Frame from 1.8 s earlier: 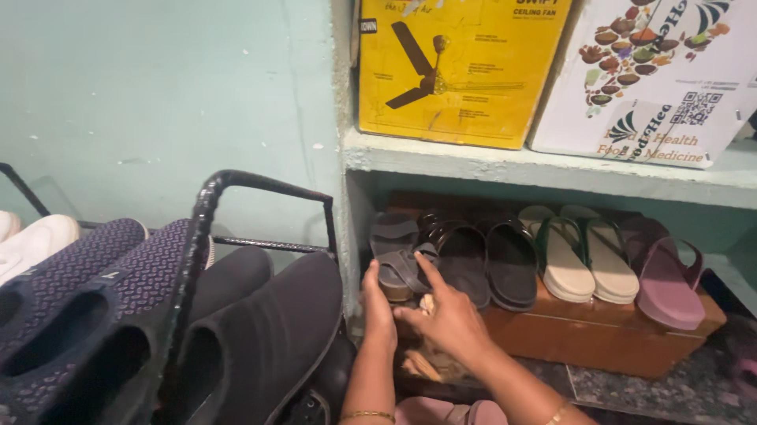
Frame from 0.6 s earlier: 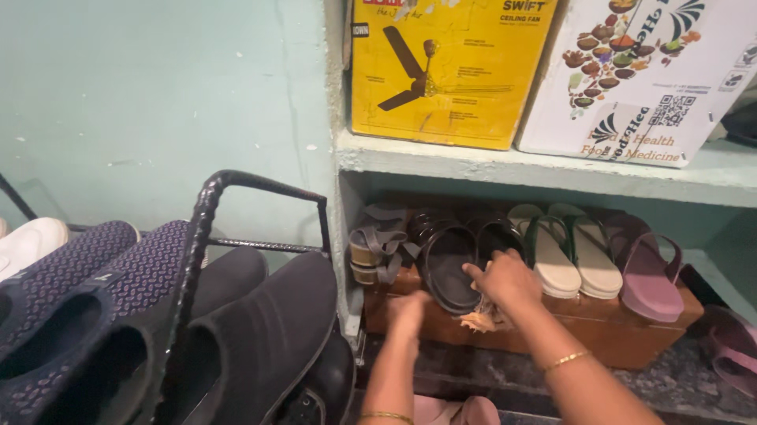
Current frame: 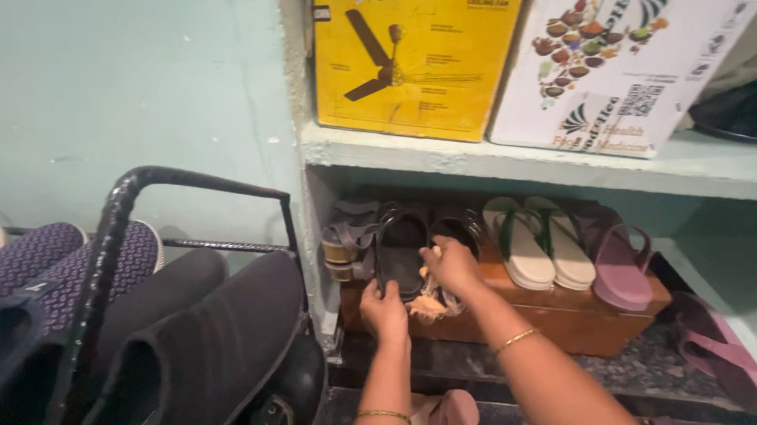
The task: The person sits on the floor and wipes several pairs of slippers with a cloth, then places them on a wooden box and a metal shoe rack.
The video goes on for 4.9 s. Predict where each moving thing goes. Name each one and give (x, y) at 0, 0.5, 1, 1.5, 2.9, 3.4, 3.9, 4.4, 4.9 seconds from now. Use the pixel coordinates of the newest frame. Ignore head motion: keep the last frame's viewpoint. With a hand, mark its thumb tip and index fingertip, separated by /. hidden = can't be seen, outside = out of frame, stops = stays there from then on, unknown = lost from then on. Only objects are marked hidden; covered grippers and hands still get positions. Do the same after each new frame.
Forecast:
orange patterned cloth: (431, 301) (572, 303) (544, 300) (586, 326) (732, 419) (703, 363) (673, 344) (682, 342) (689, 341)
black glossy-strap slippers: (455, 236) (466, 250) stops
cream flip-flops with green straps: (563, 243) (576, 234) (562, 234) (561, 256) (561, 256) (568, 245) (557, 241) (550, 247) (550, 247)
mauve slipper: (619, 260) (619, 260) (619, 260) (637, 251) (636, 260) (636, 260) (636, 260) (624, 247) (610, 246)
mauve slipper: (716, 348) (716, 348) (716, 348) (716, 348) (714, 347) (678, 272) (657, 266) (663, 265) (665, 263)
left hand: (393, 278)/(381, 275) (436, 284)/(438, 293) (447, 287)/(462, 288) (534, 301)/(539, 312) (717, 363)/(698, 334) (591, 287)/(560, 256) (592, 261)/(554, 261) (648, 295)/(628, 266) (619, 306)/(618, 278)
right hand: (423, 247)/(433, 238) (553, 251)/(582, 250) (538, 251)/(552, 253) (596, 278)/(596, 266) (751, 383)/outside (727, 316)/(725, 297) (691, 305)/(683, 287) (695, 298)/(697, 285) (692, 297)/(691, 281)

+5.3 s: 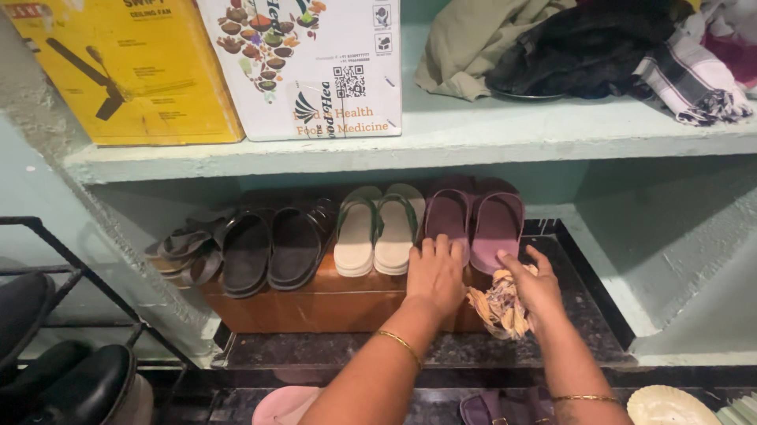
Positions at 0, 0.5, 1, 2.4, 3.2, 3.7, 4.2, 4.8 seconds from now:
orange patterned cloth: (502, 305) (521, 314) (504, 284) outside outside (376, 422) (390, 416) (364, 413)
light pink flip-flop: (334, 399) (334, 399) (334, 399) (334, 399) (334, 399) outside outside outside
left hand: (457, 280)/(454, 244) (470, 296)/(468, 251) (504, 285)/(488, 264) outside outside outside/(302, 423) outside/(350, 417) (328, 417)/(337, 384)
right hand: (500, 256)/(522, 247) (566, 271)/(548, 273) (534, 286)/(489, 282) outside (428, 408)/(425, 398) (384, 410)/(385, 400) (396, 404)/(398, 390) (356, 418)/(367, 388)

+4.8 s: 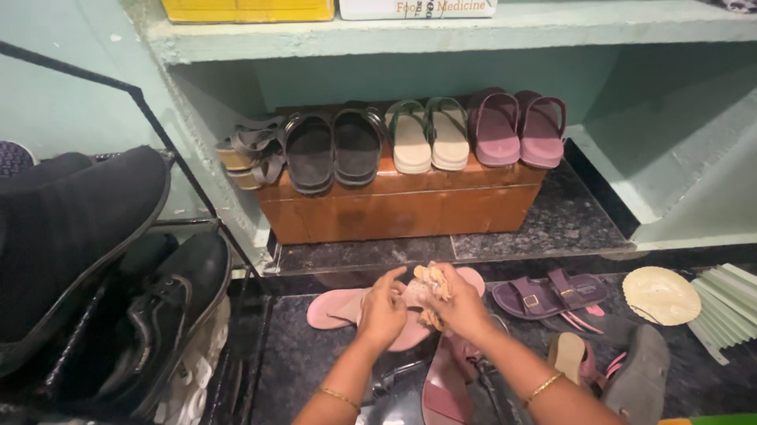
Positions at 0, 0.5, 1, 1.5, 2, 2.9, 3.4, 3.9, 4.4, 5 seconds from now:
orange patterned cloth: (431, 292) (448, 302) (447, 301) (481, 238) outside (488, 212) (491, 205) (430, 165) (406, 190) (484, 188)
light pink flip-flop: (416, 307) (406, 346) stops
black slide sandal with grey strap: (396, 378) (382, 362) (407, 349) (514, 245) hidden (434, 276) (471, 278) (441, 320) (442, 303) (450, 338)
left hand: (395, 299)/(401, 271) (380, 407)/(370, 362) (400, 375)/(381, 322) (466, 267)/(428, 229) (754, 360)/outside (341, 119)/(398, 141) (408, 169)/(445, 187) (406, 210)/(437, 219) (394, 188)/(448, 214) (416, 202)/(467, 266)
right hand: (424, 296)/(431, 272) (446, 300)/(449, 287) (444, 300)/(444, 281) (448, 254)/(467, 226) outside (561, 148)/(508, 154) (496, 194)/(486, 152) (440, 207)/(416, 173) (430, 213)/(431, 189) (481, 208)/(468, 184)

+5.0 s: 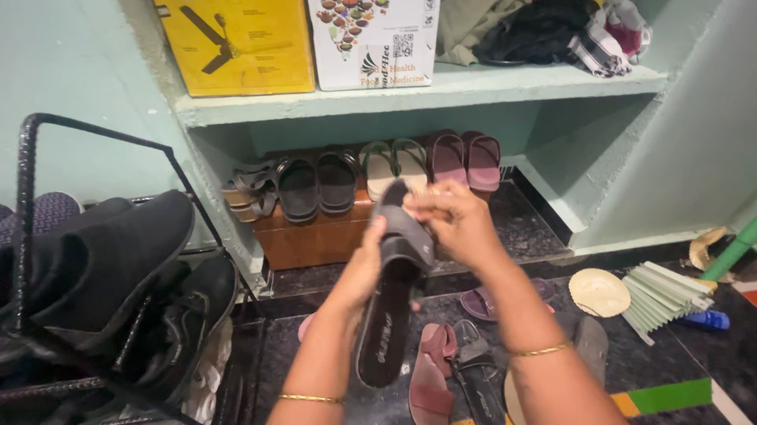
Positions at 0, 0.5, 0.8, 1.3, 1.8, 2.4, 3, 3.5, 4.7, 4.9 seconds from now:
orange patterned cloth: (419, 201) (415, 202) (426, 204) (372, 255) (378, 236) (417, 266) (533, 260) (653, 262) (567, 273) (562, 260)
black slide sandal with grey strap: (393, 281) (394, 284) (372, 248) (312, 230) (336, 214) (323, 228) (415, 215) (559, 221) (541, 241) (529, 223)
left hand: (375, 213)/(415, 254) (380, 215)/(421, 257) (333, 205)/(385, 223) (251, 234)/(294, 198) (301, 219)/(349, 196) (250, 230)/(298, 196) (447, 245)/(444, 237) (595, 257)/(579, 248) (564, 275)/(550, 258) (559, 270)/(537, 250)
right hand: (419, 214)/(407, 199) (417, 216)/(407, 200) (425, 210)/(415, 194) (384, 259)/(366, 254) (382, 251)/(371, 229) (390, 268)/(380, 245) (495, 252)/(487, 237) (626, 247)/(629, 246) (572, 256)/(572, 256) (567, 257)/(564, 250)

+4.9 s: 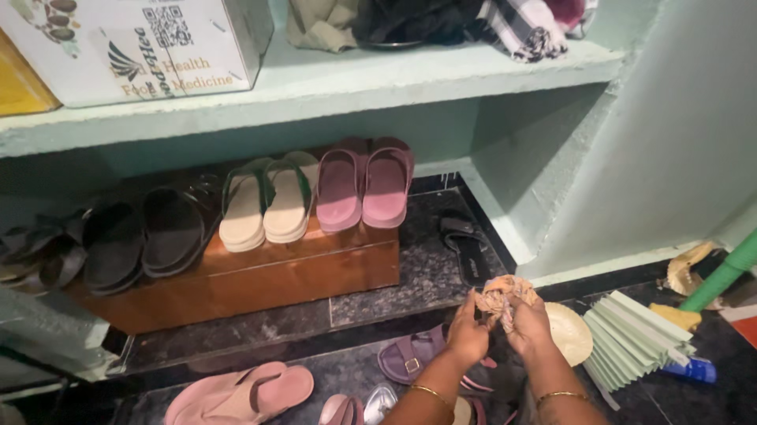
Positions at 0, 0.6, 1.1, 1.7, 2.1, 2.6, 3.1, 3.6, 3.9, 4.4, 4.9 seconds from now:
orange patterned cloth: (502, 300) (459, 305) (425, 330) (398, 415) (403, 400) (413, 404) (437, 395) outside hidden hidden outside
left hand: (495, 319)/(470, 288) (448, 324)/(453, 295) (403, 354)/(413, 324) outside/(382, 404) outside/(368, 409) outside outside outside/(409, 397) unknown
right hand: (509, 294)/(506, 283) (455, 300)/(459, 283) (420, 329)/(426, 306) outside/(397, 380) (413, 400)/(418, 373) (422, 415)/(429, 383) (447, 412)/(446, 376) outside unknown

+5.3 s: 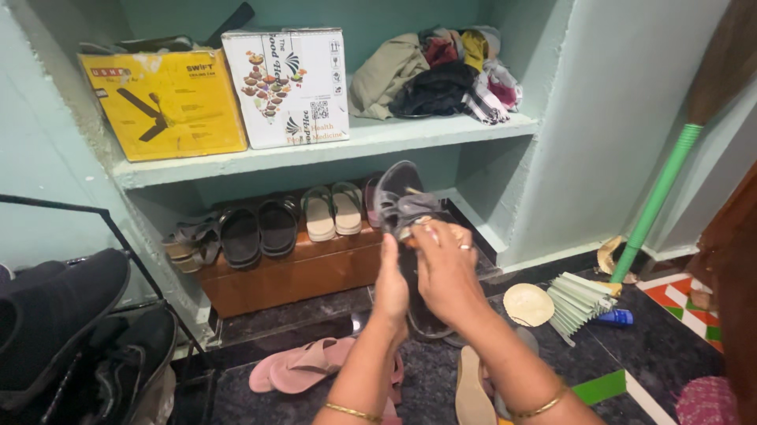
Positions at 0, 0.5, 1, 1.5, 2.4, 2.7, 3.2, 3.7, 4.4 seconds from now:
orange patterned cloth: (416, 230) (457, 244) (400, 233) (442, 209) (477, 251) (497, 239) (499, 286) (493, 284) (449, 285)
black slide sandal with grey strap: (410, 246) (365, 228) (416, 266) (434, 280) (442, 291) (433, 278) (450, 269) (444, 292) (415, 279)
left hand: (384, 237)/(417, 233) (330, 229)/(380, 229) (380, 242)/(409, 239) (409, 248)/(451, 269) (430, 262)/(454, 288) (411, 252)/(439, 283) (446, 275)/(442, 258) (436, 276)/(458, 272) (417, 277)/(416, 246)
right hand: (424, 254)/(412, 229) (479, 248)/(448, 238) (419, 268)/(396, 241) (438, 237)/(432, 219) (496, 241)/(488, 227) (520, 217)/(514, 210) (479, 248)/(479, 249) (470, 253)/(467, 254) (439, 255)/(433, 247)

